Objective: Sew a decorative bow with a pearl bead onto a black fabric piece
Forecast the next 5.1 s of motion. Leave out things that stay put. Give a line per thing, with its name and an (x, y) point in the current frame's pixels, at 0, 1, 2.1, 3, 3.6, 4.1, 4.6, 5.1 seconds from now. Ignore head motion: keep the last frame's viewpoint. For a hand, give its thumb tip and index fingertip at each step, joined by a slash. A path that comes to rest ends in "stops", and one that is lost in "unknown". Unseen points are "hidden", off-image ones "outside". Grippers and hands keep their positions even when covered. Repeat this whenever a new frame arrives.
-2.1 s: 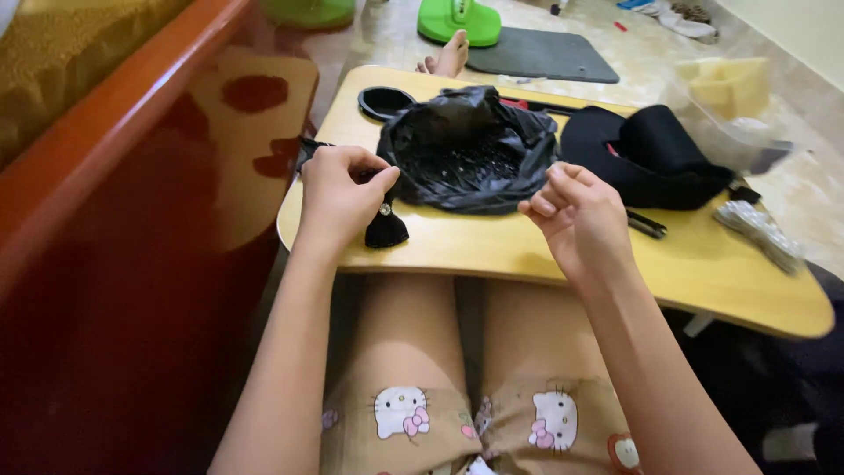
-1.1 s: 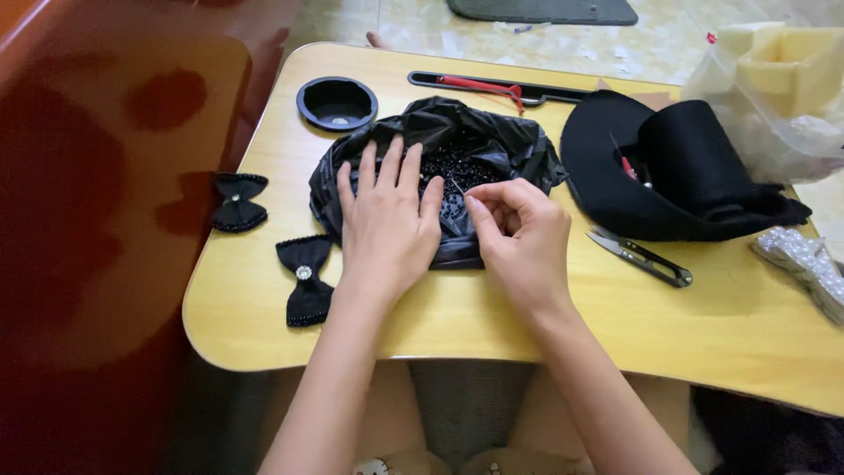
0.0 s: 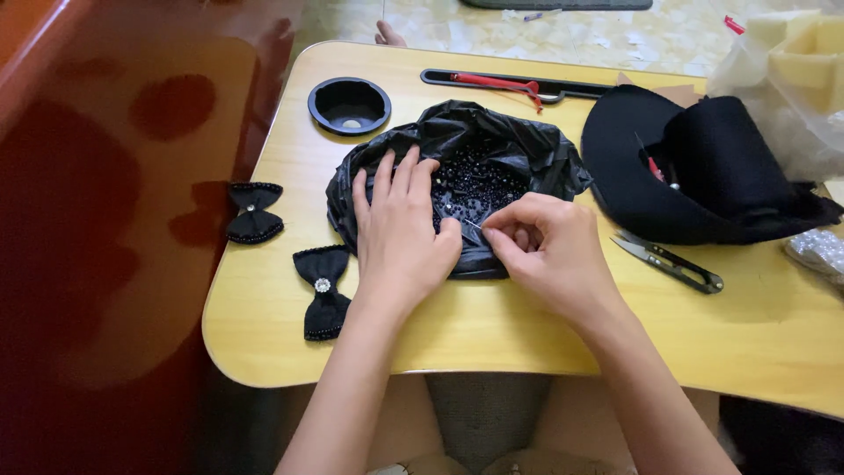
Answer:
threaded sewing needle: (473, 226) (464, 216) (463, 218) (459, 213) (462, 208) (461, 210) (456, 211) (464, 209)
right hand: (497, 238)/(487, 231) (484, 228)/(473, 223) (483, 229)/(474, 224) (477, 225)/(469, 216) (480, 220)/(473, 216) (478, 219)/(469, 212) (471, 220)/(462, 213) (479, 218)/(471, 215)

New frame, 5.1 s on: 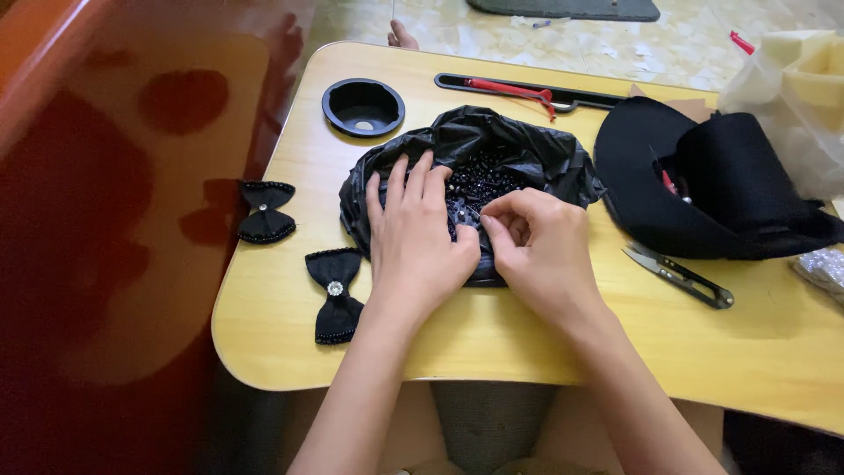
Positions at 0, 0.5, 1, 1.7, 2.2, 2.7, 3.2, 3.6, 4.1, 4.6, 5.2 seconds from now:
threaded sewing needle: (476, 212) (471, 214) (485, 213) (545, 171) (539, 172) (490, 208) (482, 223) (481, 226) (479, 219) (499, 204) (515, 217)
left hand: (458, 236)/(445, 178) (459, 235)/(446, 177) (459, 235)/(446, 177) (455, 237)/(445, 179) (456, 237)/(443, 181) (459, 237)/(446, 178) (458, 237)/(445, 180) (458, 236)/(445, 179) (460, 235)/(445, 177) (496, 209)/(499, 208) (511, 243)/(517, 240)
right hand: (490, 222)/(483, 218) (486, 226)/(478, 217) (499, 223)/(492, 218) (546, 188)/(532, 177) (541, 190)/(529, 172) (503, 226)/(499, 210) (505, 239)/(497, 229) (505, 241)/(494, 233) (494, 231)/(487, 218) (501, 217)/(507, 193) (525, 215)/(524, 216)

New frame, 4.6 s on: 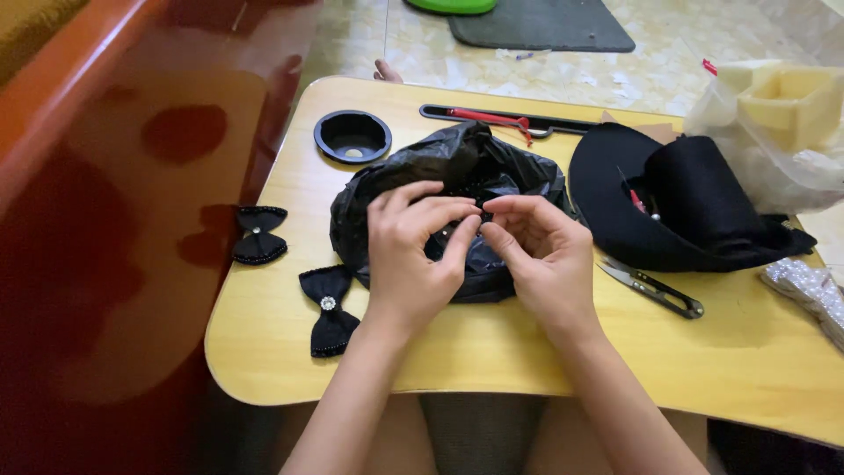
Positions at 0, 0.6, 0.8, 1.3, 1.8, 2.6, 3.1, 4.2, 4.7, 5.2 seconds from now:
black fabric bow with rhinestone center: (328, 306) (328, 306) (328, 306) (445, 297) (449, 284) (471, 284) (477, 259) (517, 197) stops
threaded sewing needle: (480, 215) (494, 227) (584, 178) (578, 188) (561, 193) (517, 227) hidden hidden hidden hidden
left hand: (475, 220)/(478, 219) (491, 251)/(496, 248) (485, 259)/(490, 261) (464, 263)/(474, 269) (492, 238)/(498, 252) (473, 263)/(483, 246) (476, 225)/(485, 243) (524, 255)/(508, 252) (519, 259)/(518, 252) (515, 252)/(520, 249)
right hand: (482, 227)/(487, 205) (503, 224)/(502, 225) (605, 170)/(584, 183) (589, 171)/(575, 187) (578, 201)/(566, 189) (523, 229)/(514, 247) (492, 273)/(482, 262) (546, 223)/(541, 220) (529, 245)/(532, 229) (530, 244)/(537, 226)

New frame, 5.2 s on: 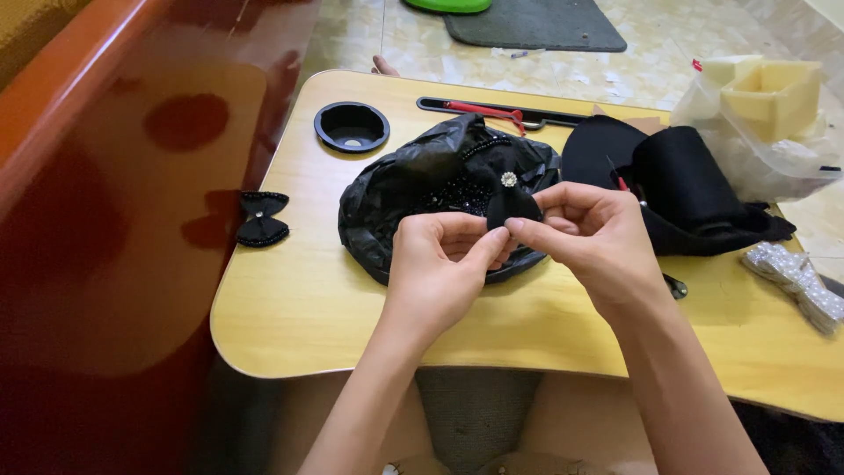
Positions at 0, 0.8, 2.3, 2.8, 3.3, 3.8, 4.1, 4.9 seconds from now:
black fabric bow with rhinestone center: (508, 181) (425, 159) (453, 166) (461, 167) (455, 159) (469, 162) (458, 156) (445, 184)
threaded sewing needle: hidden (571, 198) (467, 220) (468, 220) (468, 213) (469, 214) (527, 183) (629, 186)
left hand: (501, 236)/(506, 233) (425, 213)/(424, 211) (454, 221)/(455, 222) (457, 221)/(456, 219) (454, 216)/(450, 214) (458, 217)/(464, 218) (457, 214)/(463, 206) (434, 229)/(443, 229)
right hand: (516, 228)/(522, 212) (590, 207)/(583, 210) (477, 233)/(464, 242) (478, 231)/(468, 241) (476, 226)/(464, 236) (468, 219)/(469, 230) (532, 179)/(514, 191) (631, 187)/(639, 187)

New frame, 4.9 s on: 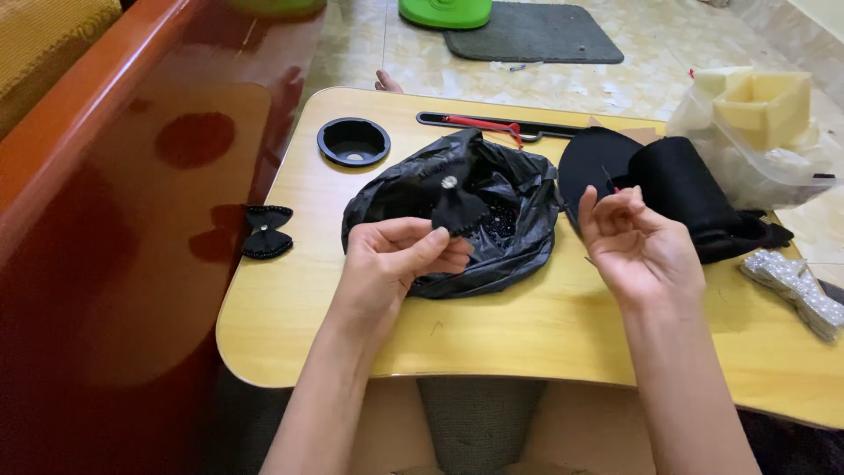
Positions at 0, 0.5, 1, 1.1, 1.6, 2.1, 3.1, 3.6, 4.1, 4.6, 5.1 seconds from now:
black fabric bow with rhinestone center: (451, 193) (457, 191) (481, 203) (479, 219) (470, 211) (448, 190) (467, 194) (475, 198) (477, 200) (470, 199) (470, 197)
threaded sewing needle: (630, 193) (506, 202) (520, 198) (523, 197) (537, 193) (520, 233) (509, 238) stops
left hand: (441, 237)/(450, 236) (455, 235)/(458, 231) (458, 241)/(456, 218) (442, 234)/(459, 229) (491, 236)/(487, 251) (472, 211)/(473, 222) (496, 223)/(500, 242) (506, 227)/(507, 246) (507, 229)/(507, 249) (500, 225)/(502, 246) (501, 225)/(503, 246)
right hand: (633, 194)/(641, 194) (500, 207)/(496, 214) (505, 229)/(502, 221) (509, 240)/(510, 235) (560, 180)/(531, 184) (533, 232)/(519, 231) (517, 237)/(508, 233) (519, 235)/(516, 230) stops

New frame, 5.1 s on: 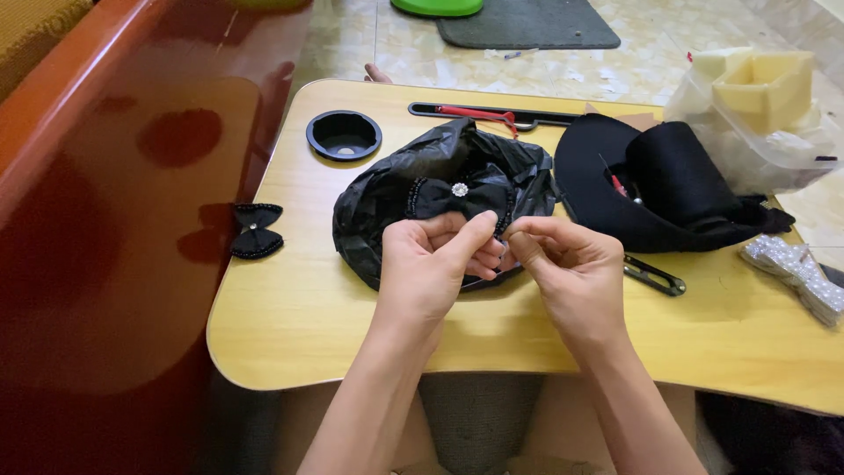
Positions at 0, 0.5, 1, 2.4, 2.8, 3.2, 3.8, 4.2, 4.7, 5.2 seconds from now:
black fabric bow with rhinestone center: (459, 193) (462, 192) (466, 192) (479, 194) (466, 188) (475, 194) (421, 184) (427, 186) (434, 190) (437, 191)
threaded sewing needle: (504, 236) (504, 237) (508, 236) (522, 227) (514, 226) (504, 219) (485, 224) (472, 227) stops
left hand: (491, 220)/(493, 241) (493, 222)/(498, 241) (498, 222)/(500, 243) (510, 219)/(513, 241) (497, 216)/(499, 237) (494, 229)/(488, 249) (439, 214)/(441, 230) (449, 217)/(454, 237) (455, 219)/(460, 241) (458, 221)/(460, 239)
right hand: (509, 233)/(506, 227) (509, 233)/(504, 230) (516, 233)/(512, 227) (519, 226)/(521, 213) (531, 230)/(531, 201) (507, 225)/(511, 220) (605, 190)/(589, 200) (486, 243)/(479, 250) stops

